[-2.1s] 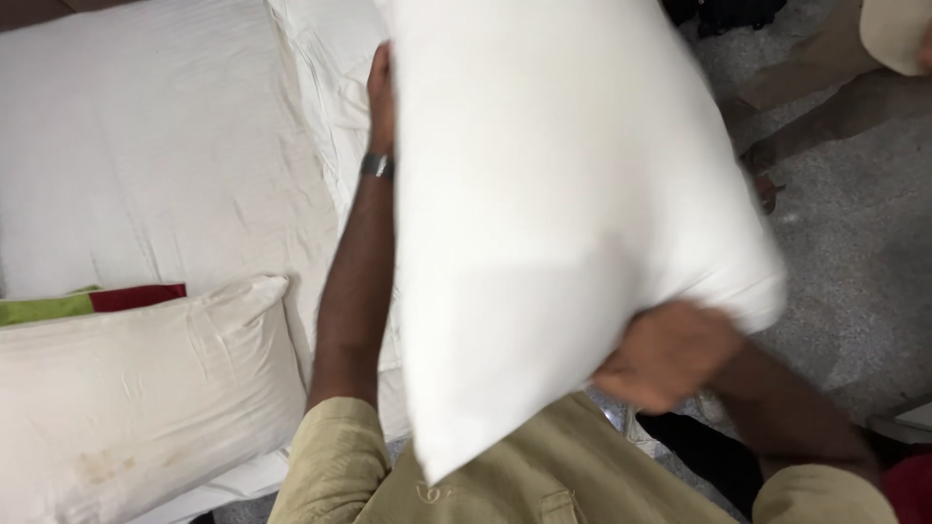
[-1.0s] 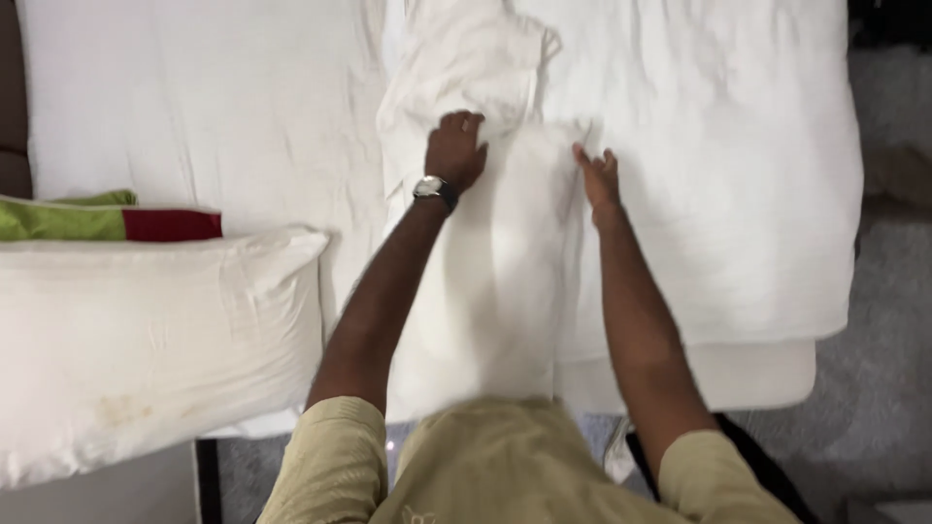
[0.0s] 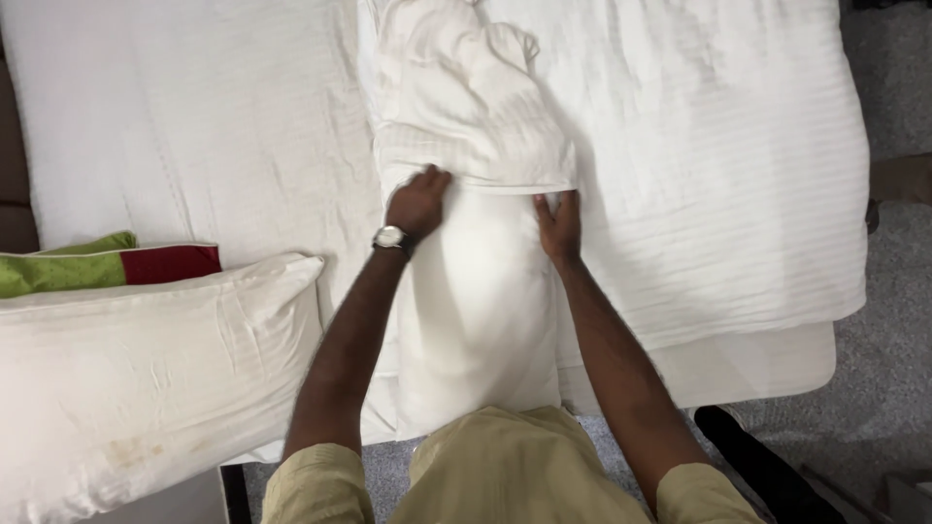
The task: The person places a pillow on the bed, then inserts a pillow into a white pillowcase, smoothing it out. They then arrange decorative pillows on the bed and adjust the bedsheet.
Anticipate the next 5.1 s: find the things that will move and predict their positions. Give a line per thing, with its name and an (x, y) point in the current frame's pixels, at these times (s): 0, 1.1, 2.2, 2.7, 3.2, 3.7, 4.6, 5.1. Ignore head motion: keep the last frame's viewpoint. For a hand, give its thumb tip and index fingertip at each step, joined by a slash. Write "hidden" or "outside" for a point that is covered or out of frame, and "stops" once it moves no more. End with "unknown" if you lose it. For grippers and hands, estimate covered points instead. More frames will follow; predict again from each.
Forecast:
plain white pillow: (481, 284) (446, 325) (437, 344) (437, 344) (451, 341) (440, 317) (496, 290) (496, 290)
white striped pillowcase: (473, 109) (433, 214) (411, 162) (423, 157) (441, 236) (396, 207) (470, 140) (469, 150)
left hand: (439, 198)/(453, 178) (389, 327)/(392, 318) (427, 290)/(418, 276) (417, 242)/(414, 231) (422, 346)/(425, 339) (404, 320)/(404, 305) (415, 334)/(411, 321) (437, 251)/(411, 219)
right hand: (534, 197)/(563, 170) (540, 304)/(549, 296) (543, 255)/(546, 249) (510, 204)/(512, 187) (526, 327)/(527, 319) (514, 328)/(517, 348) (519, 244)/(526, 236) (484, 235)/(503, 209)

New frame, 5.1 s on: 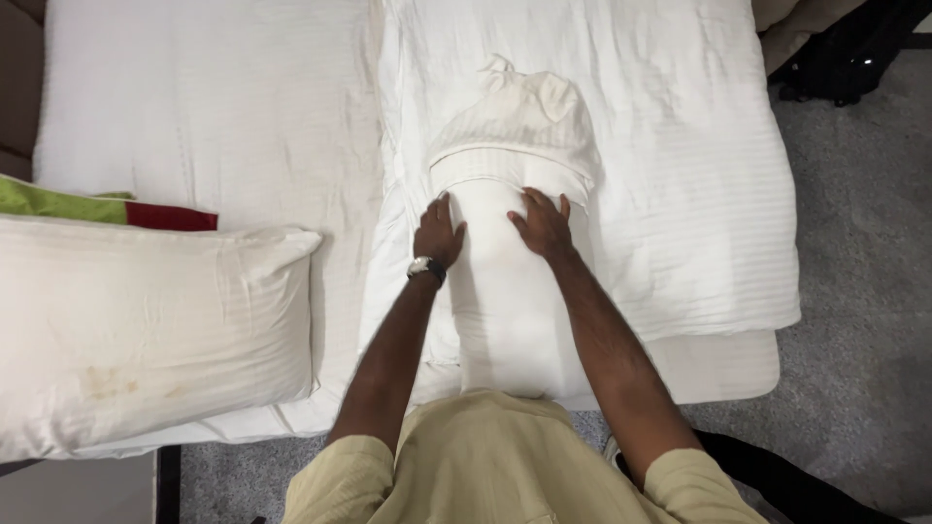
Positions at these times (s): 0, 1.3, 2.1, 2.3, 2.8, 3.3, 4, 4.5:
plain white pillow: (515, 262) (482, 237) (503, 236) (492, 249) (498, 237) (507, 251) (475, 202) (462, 204)
white striped pillowcase: (513, 134) (472, 164) (495, 178) (479, 199) (488, 197) (486, 194) (454, 119) (455, 103)
left hand: (466, 223)/(447, 192) (512, 234)/(515, 229) (438, 299)/(443, 293) (450, 329)/(450, 325) (446, 335)/(446, 332) (469, 302)/(467, 291) (409, 286)/(402, 280) (410, 233)/(394, 207)
right hand: (511, 212)/(526, 194) (534, 241)/(546, 241) (584, 258)/(589, 254) (577, 257)/(577, 251) (583, 297)/(584, 286) (575, 277)/(571, 295) (426, 294)/(424, 276) (533, 273)/(543, 284)

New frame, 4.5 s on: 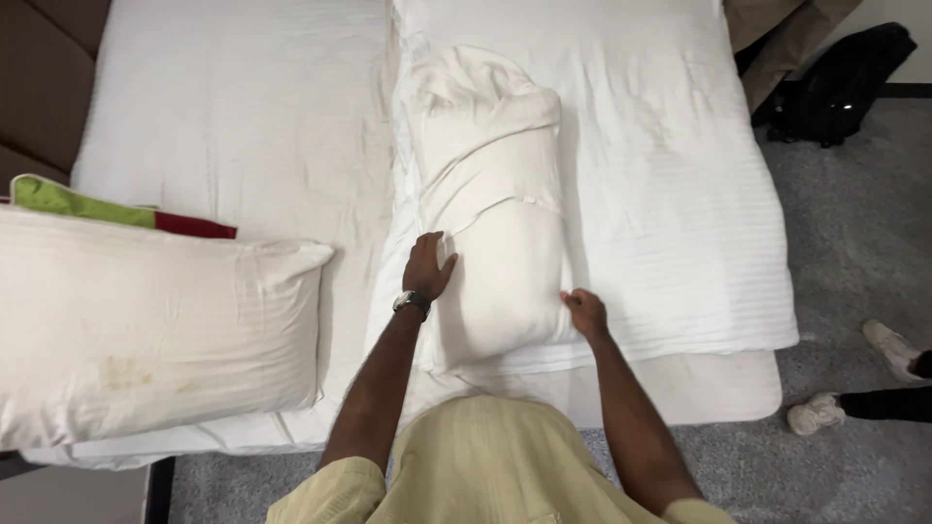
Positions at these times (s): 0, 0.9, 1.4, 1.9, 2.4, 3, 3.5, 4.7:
plain white pillow: (495, 230) (508, 272) (535, 280) (535, 286) (506, 282) (551, 245) (545, 249) (526, 278)
white striped pillowcase: (488, 143) (509, 195) (538, 236) (539, 256) (507, 236) (561, 166) (561, 172) (526, 260)
left hand: (454, 253)/(439, 231) (466, 296)/(462, 304) (481, 308)/(479, 316) (481, 344)/(467, 352) (515, 368)/(479, 306) (456, 305)/(464, 297) (502, 277)/(495, 248) (455, 388)/(470, 373)
right hand: (561, 292)/(571, 303) (556, 282)/(559, 280) (583, 353)/(584, 353) (575, 378)/(580, 377) (552, 346)/(543, 348) (439, 370)/(427, 332) (576, 273)/(585, 254) (590, 367)/(589, 341)

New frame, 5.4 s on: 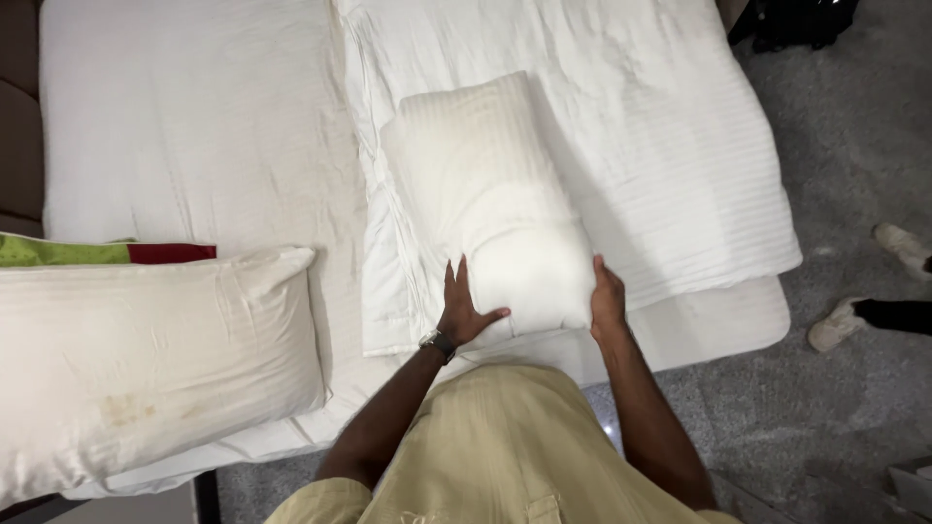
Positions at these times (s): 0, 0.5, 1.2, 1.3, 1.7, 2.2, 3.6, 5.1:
plain white pillow: (495, 211) (526, 170) (524, 198) (528, 200) (541, 210) (511, 204) (501, 179) (524, 167)
white striped pillowcase: (481, 175) (531, 119) (526, 144) (533, 149) (545, 181) (508, 175) (488, 146) (528, 147)
left hand: (507, 310)/(462, 256) (438, 310)/(422, 296) (478, 238)/(478, 238) (478, 249)/(476, 246) (471, 275)/(474, 266) (468, 316)/(447, 294) (482, 257)/(488, 254) (486, 254)/(474, 235)
right hand: (595, 255)/(580, 259) (484, 299)/(483, 284) (555, 237)/(554, 232) (552, 260)/(548, 259) (586, 299)/(583, 280) (583, 269)/(577, 279) (536, 249)/(535, 248) (474, 295)/(480, 277)

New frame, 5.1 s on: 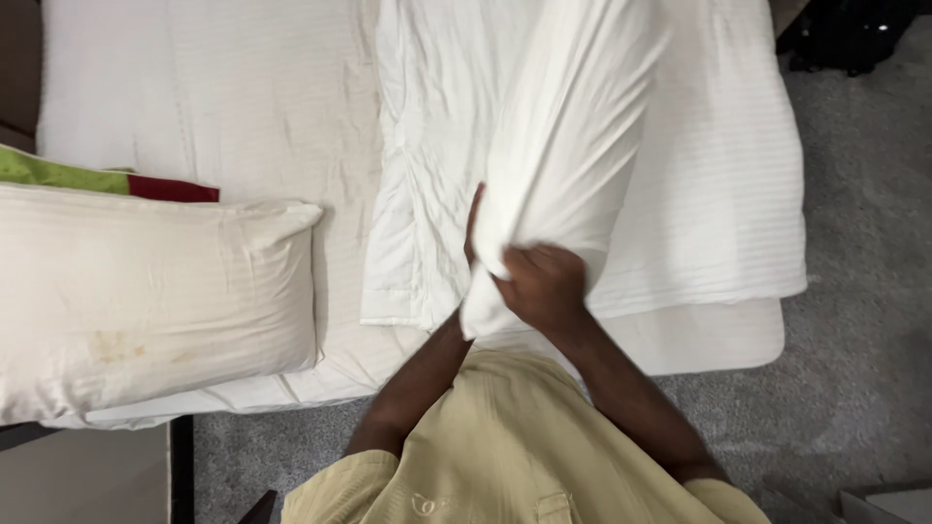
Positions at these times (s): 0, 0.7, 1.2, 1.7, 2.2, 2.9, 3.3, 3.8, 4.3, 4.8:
plain white pillow: (561, 146) (597, 199) (562, 220) (559, 189) (554, 158) (562, 215) (560, 223) (553, 193) (545, 131) (468, 85)
white striped pillowcase: (568, 124) (612, 172) (574, 198) (569, 161) (563, 144) (574, 192) (569, 204) (560, 173) (549, 123) (467, 34)
left hand: (504, 231)/(494, 210) (500, 234)/(504, 204) (444, 284)/(452, 277) (487, 292)/(464, 245) (523, 245)/(508, 192) (524, 294)/(524, 292) (462, 244)/(448, 232) (474, 306)/(470, 248) (491, 187)/(468, 175) (404, 184)/(415, 180)
right hand: (493, 271)/(501, 253) (570, 296)/(589, 274) (534, 348)/(538, 347) (546, 284)/(551, 278) (538, 227)/(535, 196) (565, 316)/(565, 309) (551, 357)/(565, 328) (544, 290)/(558, 267) (492, 286)/(507, 290) (522, 225)/(545, 192)

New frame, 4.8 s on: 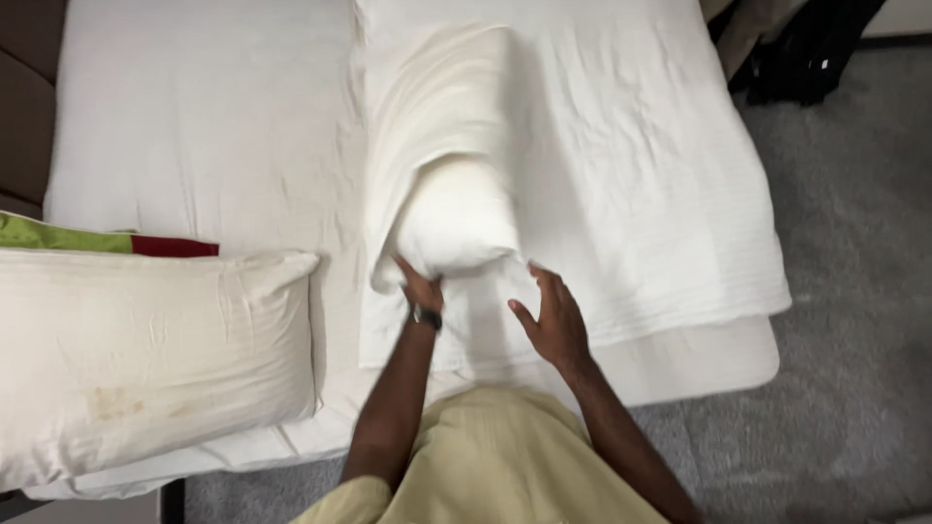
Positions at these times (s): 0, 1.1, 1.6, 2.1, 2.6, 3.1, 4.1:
plain white pillow: (449, 167) (478, 182) (479, 188) (427, 202) (456, 180) (439, 176) (538, 215)
white striped pillowcase: (444, 124) (477, 176) (479, 184) (423, 192) (455, 156) (436, 157) (535, 210)
left hand: (393, 262)/(403, 256) (478, 279)/(465, 258) (442, 355)/(446, 349) (483, 350)/(464, 315) (470, 310)/(430, 280) (482, 305)/(455, 253) (401, 213)/(383, 216)
right hand: (510, 302)/(529, 269) (518, 298)/(520, 295) (544, 302)/(570, 267) (487, 313)/(485, 296) (481, 288)/(492, 283) (468, 239)/(464, 232) (441, 315)/(441, 280)

